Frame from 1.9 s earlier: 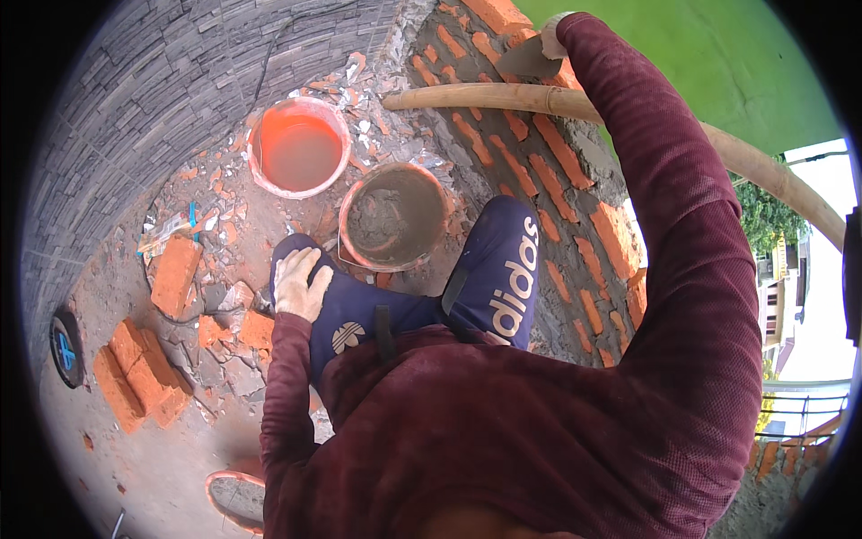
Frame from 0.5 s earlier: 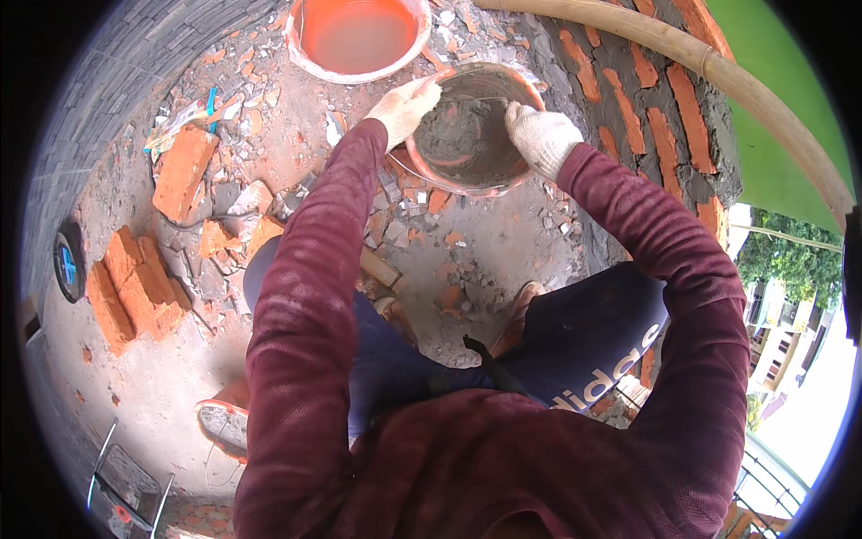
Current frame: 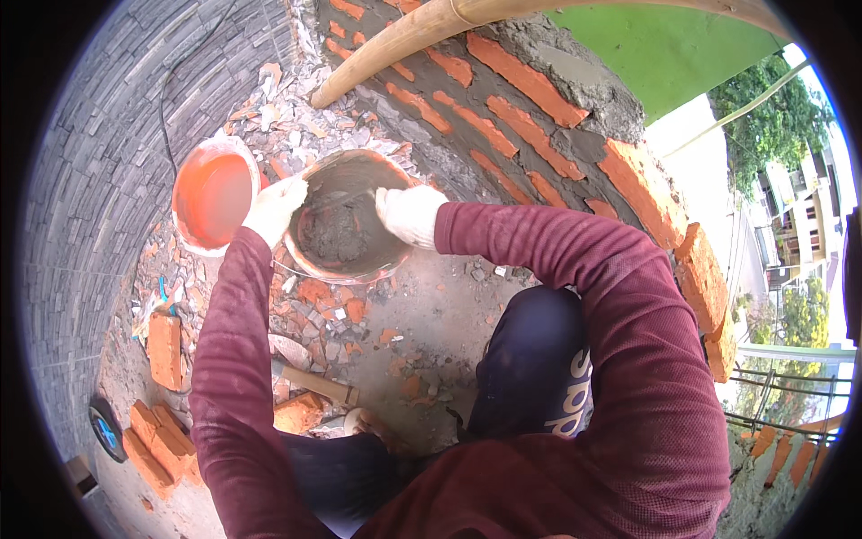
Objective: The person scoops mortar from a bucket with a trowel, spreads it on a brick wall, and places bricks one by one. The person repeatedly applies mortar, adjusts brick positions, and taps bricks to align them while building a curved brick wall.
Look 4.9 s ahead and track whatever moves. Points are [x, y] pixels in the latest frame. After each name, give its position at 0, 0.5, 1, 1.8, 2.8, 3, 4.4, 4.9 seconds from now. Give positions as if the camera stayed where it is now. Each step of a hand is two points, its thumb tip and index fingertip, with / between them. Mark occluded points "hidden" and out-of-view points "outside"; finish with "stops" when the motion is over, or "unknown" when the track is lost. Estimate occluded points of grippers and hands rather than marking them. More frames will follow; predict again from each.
steel trowel with wooden handle: [343, 199] [331, 235] [371, 241] [353, 208] [383, 229] [377, 216] [436, 226] [670, 128]
orange mortar bucket: [347, 216] [347, 226] [356, 239] [361, 234] [371, 247] [362, 240] [346, 229] [390, 226]
left hand: [303, 187]/[308, 178] [310, 182]/[314, 175] [321, 188]/[326, 182] [325, 185]/[329, 178] [357, 205]/[360, 196] [344, 200]/[347, 190] [279, 203]/[289, 183] [327, 190]/[337, 171]
right hand: [393, 215]/[382, 198] [392, 242]/[384, 232] [428, 231]/[418, 217] [404, 229]/[397, 213] [433, 234]/[433, 222] [429, 229]/[429, 221] [495, 279]/[470, 269] [663, 228]/[669, 193]

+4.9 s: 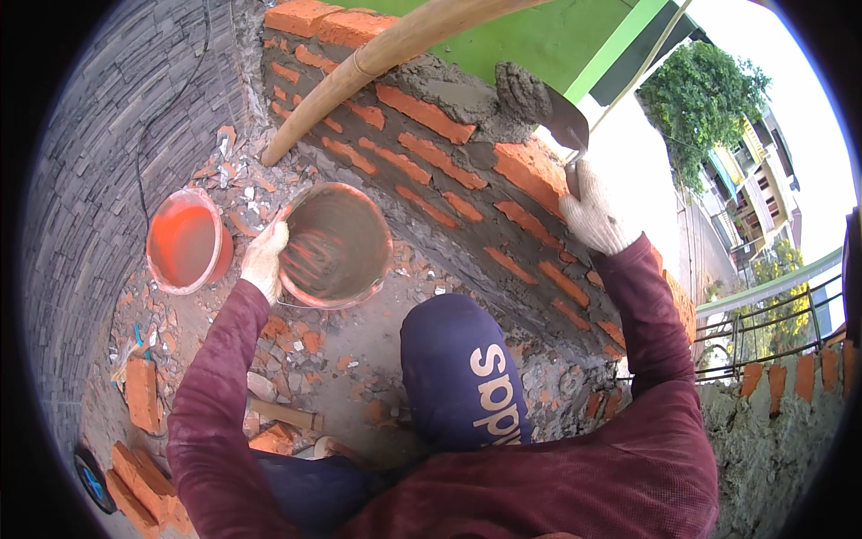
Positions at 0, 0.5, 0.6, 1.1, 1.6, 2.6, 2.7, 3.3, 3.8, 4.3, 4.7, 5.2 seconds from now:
steel trowel with wooden handle: [559, 117] [353, 195] [333, 208] [325, 256] [354, 266] [337, 294] [325, 296] [475, 258] [507, 228] [491, 250] [561, 202] [295, 205]
orange mortar bucket: [333, 245] [317, 242] [321, 246] [329, 272] [333, 265] [343, 275] [341, 277] [334, 254] [334, 257] [325, 258] [194, 298] [93, 379]
left hand: [282, 222]/[291, 209] [272, 208]/[284, 194] [280, 211]/[291, 196] [301, 238]/[307, 234] [309, 226]/[315, 222] [323, 247]/[330, 235] [320, 249]/[326, 232] [290, 234]/[288, 217] [291, 233]/[292, 218] [280, 230]/[283, 214] [121, 346]/[128, 305] [94, 399]/[84, 401]
right hand: [573, 205]/[573, 174] [451, 241]/[441, 214] [397, 238]/[384, 212] [379, 270]/[367, 250] [400, 280]/[382, 260] [387, 298]/[369, 284] [374, 309]/[361, 290] [487, 317]/[491, 284] [528, 282]/[520, 272] [510, 303]/[503, 287] [568, 272]/[560, 259] [380, 250]/[372, 219]

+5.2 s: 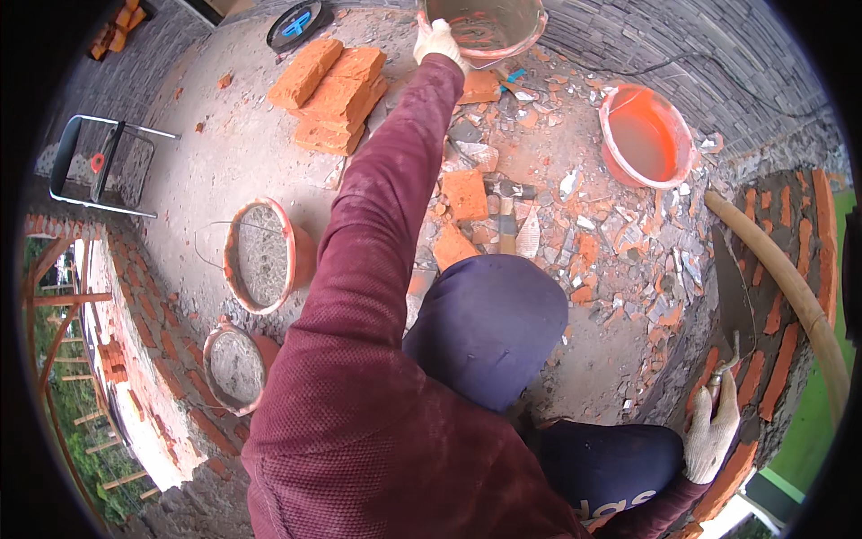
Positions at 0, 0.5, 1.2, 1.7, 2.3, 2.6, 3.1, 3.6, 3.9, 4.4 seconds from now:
steel trowel with wooden handle: [731, 299] [668, 288] [705, 302] [772, 347] [662, 407] [640, 386] [601, 377] [621, 385] [690, 476] [743, 501]
orange mortar bucket: [485, 24] [457, 24] [414, 28] stops
orange mortar bucket: [267, 255] [267, 255] [297, 224] [628, 282] [645, 344] [629, 334] [632, 335] [639, 341] stops
left hand: [448, 23]/[431, 7] [249, 98]/[201, 83] [284, 176]/[267, 209] [655, 249]/[616, 244] [707, 303]/[697, 298] [685, 276]/[673, 274] [679, 275]/[665, 272] [678, 199]/[669, 198] [667, 208]/[663, 207] [595, 290]/[620, 265]
right hand: [706, 391]/[720, 371] [673, 363]/[686, 341] [684, 342]/[702, 317] [704, 414]/[725, 396] [643, 468]/[653, 461] [615, 432]/[621, 425] [585, 396]/[589, 397] [596, 428]/[610, 409] [642, 531]/[656, 511] [692, 536]/[713, 532]

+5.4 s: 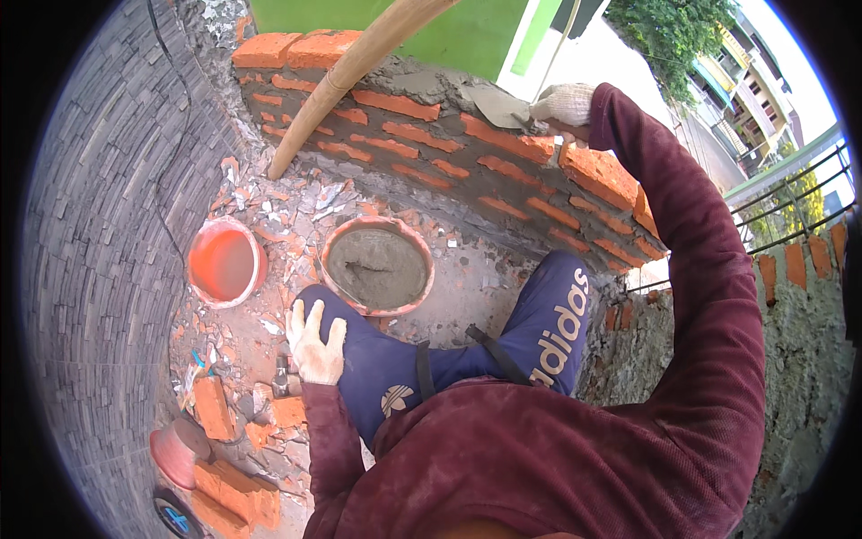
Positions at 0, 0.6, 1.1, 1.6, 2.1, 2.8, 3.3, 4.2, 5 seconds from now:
steel trowel with wooden handle: [501, 108] [501, 129] [433, 112] [427, 225] [395, 277] [448, 66] [430, 81] [499, 131] [412, 258]
left hand: [338, 324]/[317, 304] [334, 322]/[314, 302] [338, 315]/[318, 295] [328, 329]/[309, 311] [321, 348]/[301, 331] [322, 340]/[303, 323] [322, 335]/[303, 319] [322, 327]/[304, 309] [239, 433]/[206, 440]
right hand: [532, 112]/[538, 124] [529, 183]/[536, 171] [454, 168]/[463, 156] [478, 246]/[479, 239] [425, 280]/[431, 282] [487, 102]/[491, 96] [467, 87]/[483, 101] [519, 185]/[524, 175] [440, 254]/[423, 241]

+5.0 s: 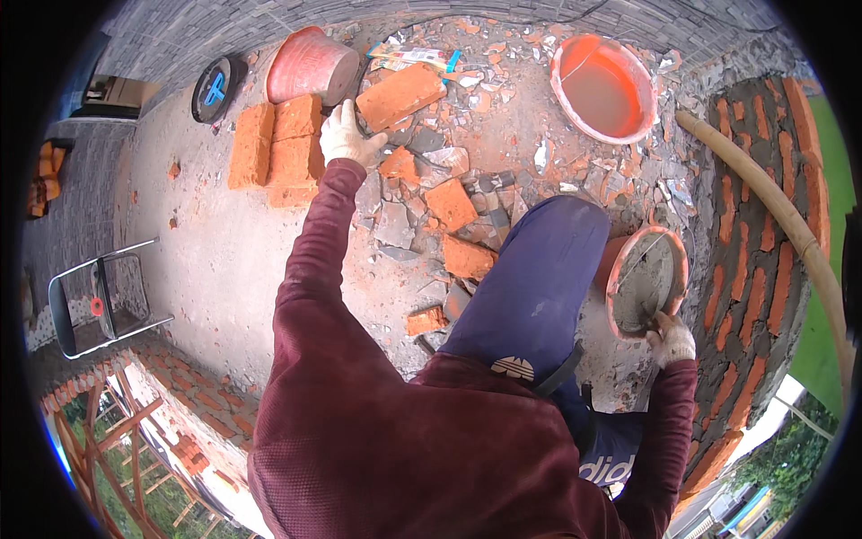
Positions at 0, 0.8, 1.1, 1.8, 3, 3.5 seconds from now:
steel trowel with wooden handle: [649, 310] [651, 332] [651, 332] [651, 332] [651, 332] [646, 318]
red clay brick: [400, 96] [491, 142] [692, 289] [801, 354] [798, 344] [799, 337]
left hand: [380, 136]/[348, 98] [471, 154]/[496, 121] [623, 285]/[725, 226] [701, 362]/[722, 347] [796, 321]/[814, 319] [786, 305]/[811, 306]
right hand: [654, 335]/[660, 313] [659, 261]/[678, 198] [673, 340]/[735, 235] [785, 382]/[814, 361] [810, 372]/[816, 358] [634, 341]/[653, 307]

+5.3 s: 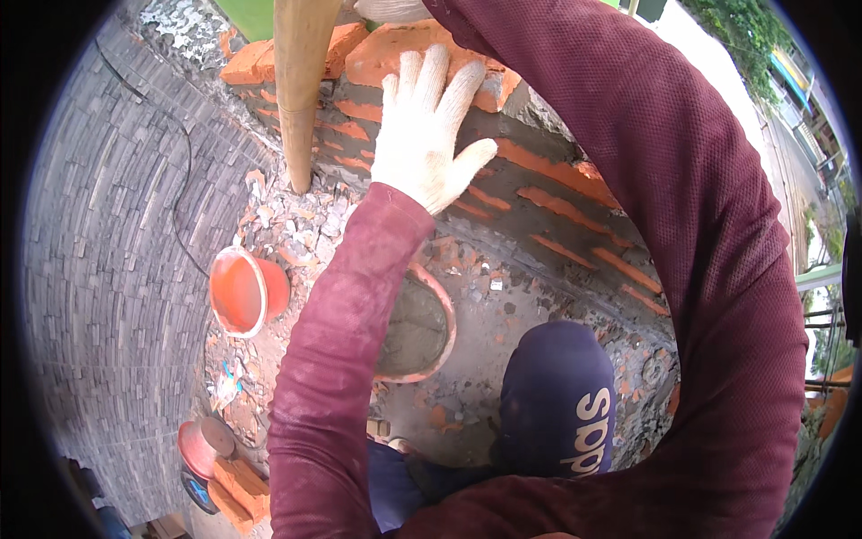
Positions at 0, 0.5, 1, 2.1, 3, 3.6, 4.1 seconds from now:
steel trowel with wooden handle: hidden hidden hidden [423, 17] [394, 114] [419, 272] [418, 283]
red clay brick: [428, 65] [402, 60] [402, 61] [429, 63] [413, 69] [413, 69] hidden
left hand: [487, 145]/[471, 68] [479, 141]/[471, 68] [480, 141]/[472, 69] [485, 134]/[471, 63] [305, 237]/[302, 204] [325, 300]/[329, 295] [336, 282]/[347, 287]
right hand: outside/[348, 3] outside [328, 4]/[333, 1] outside [427, 202]/[439, 170] [494, 298]/[496, 273] [490, 309]/[482, 285]

